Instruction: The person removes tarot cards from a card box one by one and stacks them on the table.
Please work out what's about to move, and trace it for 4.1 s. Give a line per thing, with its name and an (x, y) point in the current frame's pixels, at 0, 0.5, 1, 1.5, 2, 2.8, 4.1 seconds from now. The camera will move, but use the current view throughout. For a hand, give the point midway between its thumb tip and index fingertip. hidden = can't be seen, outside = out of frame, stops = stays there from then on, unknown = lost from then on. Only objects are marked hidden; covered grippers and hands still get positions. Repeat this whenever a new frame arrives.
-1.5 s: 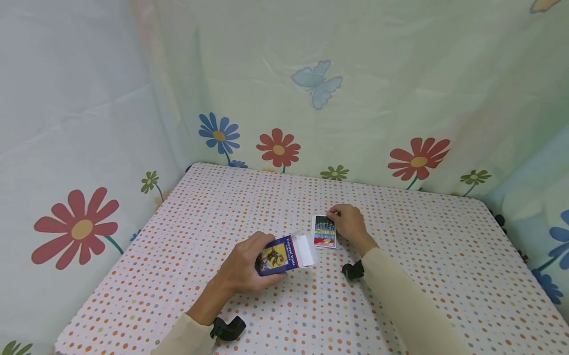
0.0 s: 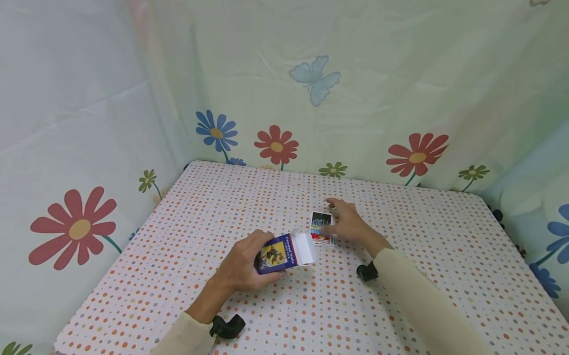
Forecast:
right hand: (336, 214) (332, 225) (332, 226) (330, 227) (327, 221) (337, 225) (329, 233)

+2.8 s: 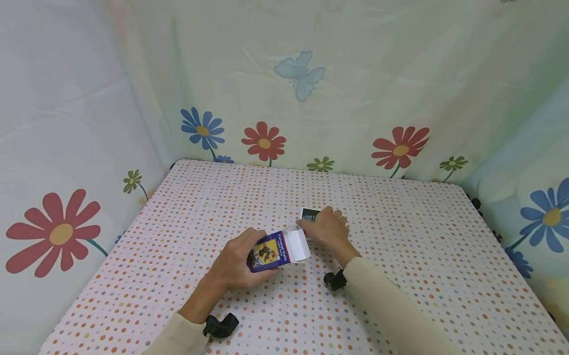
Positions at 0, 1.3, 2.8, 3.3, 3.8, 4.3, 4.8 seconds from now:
purple tarot card box: (269, 251) (268, 251) (268, 249) (267, 249) (267, 249) (266, 245) (263, 235)
left hand: (285, 253) (285, 254) (284, 252) (283, 252) (284, 252) (282, 248) (277, 236)

